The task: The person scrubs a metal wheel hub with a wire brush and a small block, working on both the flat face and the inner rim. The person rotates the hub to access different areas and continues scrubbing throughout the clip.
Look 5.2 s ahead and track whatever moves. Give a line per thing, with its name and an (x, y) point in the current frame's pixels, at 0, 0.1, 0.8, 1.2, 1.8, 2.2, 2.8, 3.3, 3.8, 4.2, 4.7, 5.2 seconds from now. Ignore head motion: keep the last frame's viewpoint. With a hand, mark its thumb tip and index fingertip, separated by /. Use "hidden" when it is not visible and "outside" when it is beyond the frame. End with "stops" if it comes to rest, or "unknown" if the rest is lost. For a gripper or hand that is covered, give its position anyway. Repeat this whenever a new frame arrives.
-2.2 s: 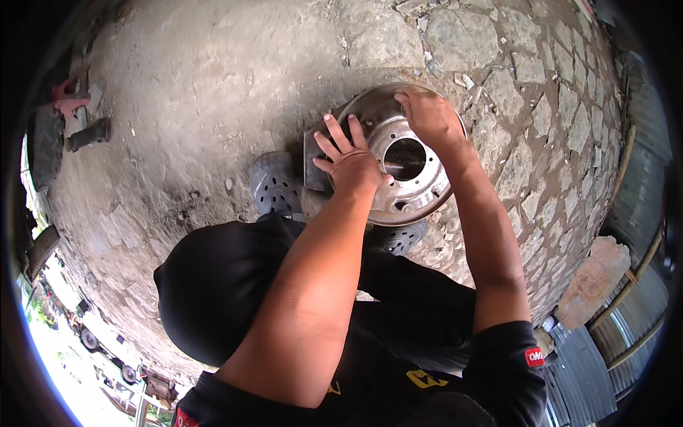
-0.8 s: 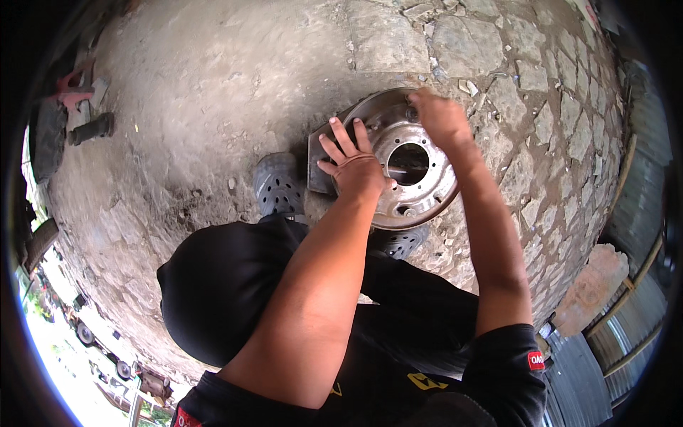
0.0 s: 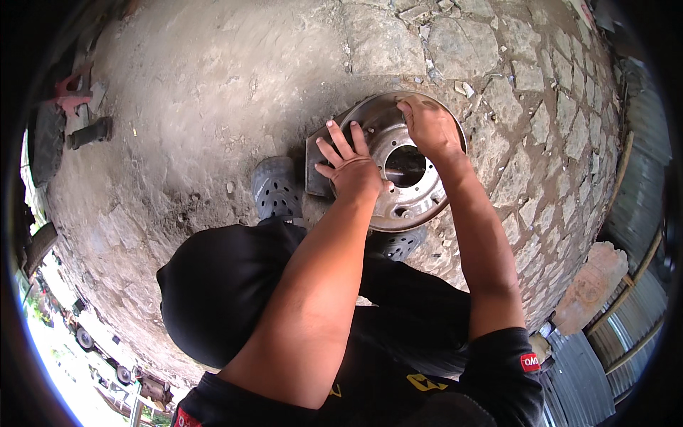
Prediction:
brown sandpaper piece: (412, 99) (407, 95) (401, 95) (398, 93) (440, 185) stops
wooden-handled wire brush: hidden hidden hidden hidden hidden (462, 178) (444, 167) (448, 106) (435, 115) (432, 110) (411, 94) (485, 108)
right hand: (401, 103)/(407, 100) (409, 98)/(413, 99) (402, 97)/(405, 99) (409, 88)/(409, 90) (458, 175)/(469, 155) (455, 181)/(462, 173) (435, 208)/(451, 193) (438, 143)/(460, 122) (432, 152)/(444, 130) (424, 147)/(445, 124) (453, 117)/(452, 94) (513, 139)/(513, 115)

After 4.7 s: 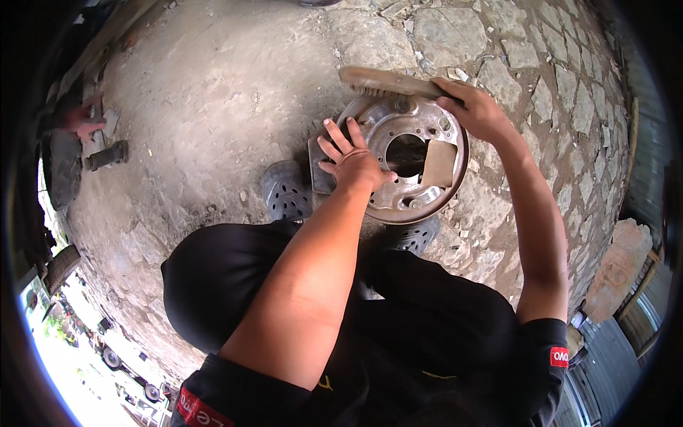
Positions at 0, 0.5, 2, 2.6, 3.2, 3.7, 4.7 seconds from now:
brown sandpaper piece: (439, 163) (439, 163) (439, 163) (445, 159) (434, 99) (409, 91) (421, 92)
wooden-handled wire brush: (397, 84) (477, 89) (497, 136) (501, 151) stops
right hand: (443, 101)/(440, 80) (510, 115)/(506, 92) (498, 164)/(497, 159) (417, 173)/(438, 159) (429, 115)/(430, 100) (415, 123)/(409, 90) (428, 122)/(409, 96)

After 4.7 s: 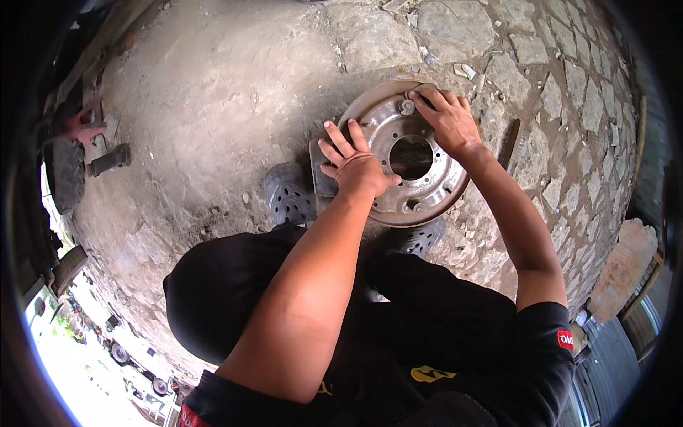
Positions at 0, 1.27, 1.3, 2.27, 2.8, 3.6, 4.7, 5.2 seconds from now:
brown sandpaper piece: (424, 92) (441, 89) (438, 89) (401, 93) (393, 98) (385, 93) (400, 86) (393, 94)
right hand: (433, 120)/(412, 93) (454, 108)/(438, 79) (455, 107)/(441, 76) (388, 115)/(394, 93) (383, 107)/(387, 105) (372, 101)/(377, 99) (384, 92)/(386, 91) (387, 101)/(393, 100)

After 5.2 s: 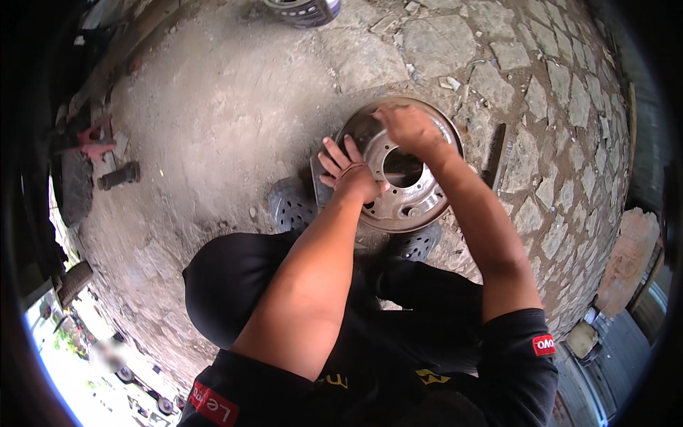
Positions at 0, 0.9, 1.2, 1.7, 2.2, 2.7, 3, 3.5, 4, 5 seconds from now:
brown sandpaper piece: (383, 110) (373, 112) (376, 112) (399, 103) (388, 109) (383, 111) (385, 111) (406, 102) (380, 110) (402, 103)
right hand: (378, 117)/(384, 116) (371, 113)/(372, 113) (371, 115)/(374, 112) (394, 108)/(399, 111) (386, 112)/(388, 110) (376, 116)/(381, 114) (381, 115)/(383, 114) (397, 109)/(400, 110) (376, 115)/(380, 113) (397, 109)/(399, 107)

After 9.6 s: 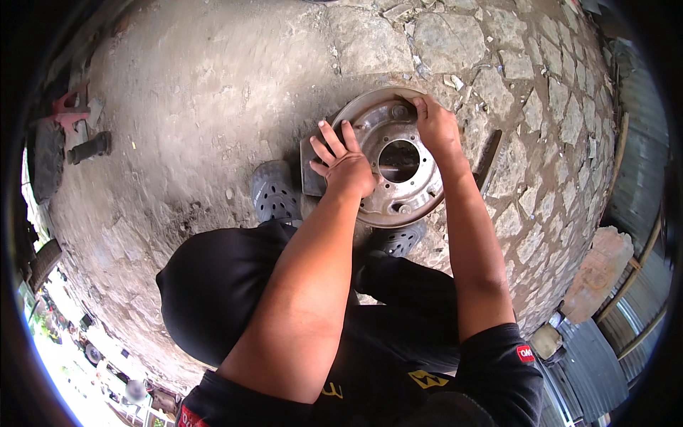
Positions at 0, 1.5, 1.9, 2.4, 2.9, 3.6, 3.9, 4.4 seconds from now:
brown sandpaper piece: (410, 97) (383, 101) (410, 91) (401, 100) (402, 100) (397, 98) (392, 98) (406, 99)
right hand: (412, 100)/(414, 103) (379, 108)/(382, 109) (413, 86)/(411, 88) (384, 107)/(396, 98) (399, 101)/(404, 104) (392, 100)/(399, 104) (390, 99)/(400, 105) (398, 119)/(406, 97)

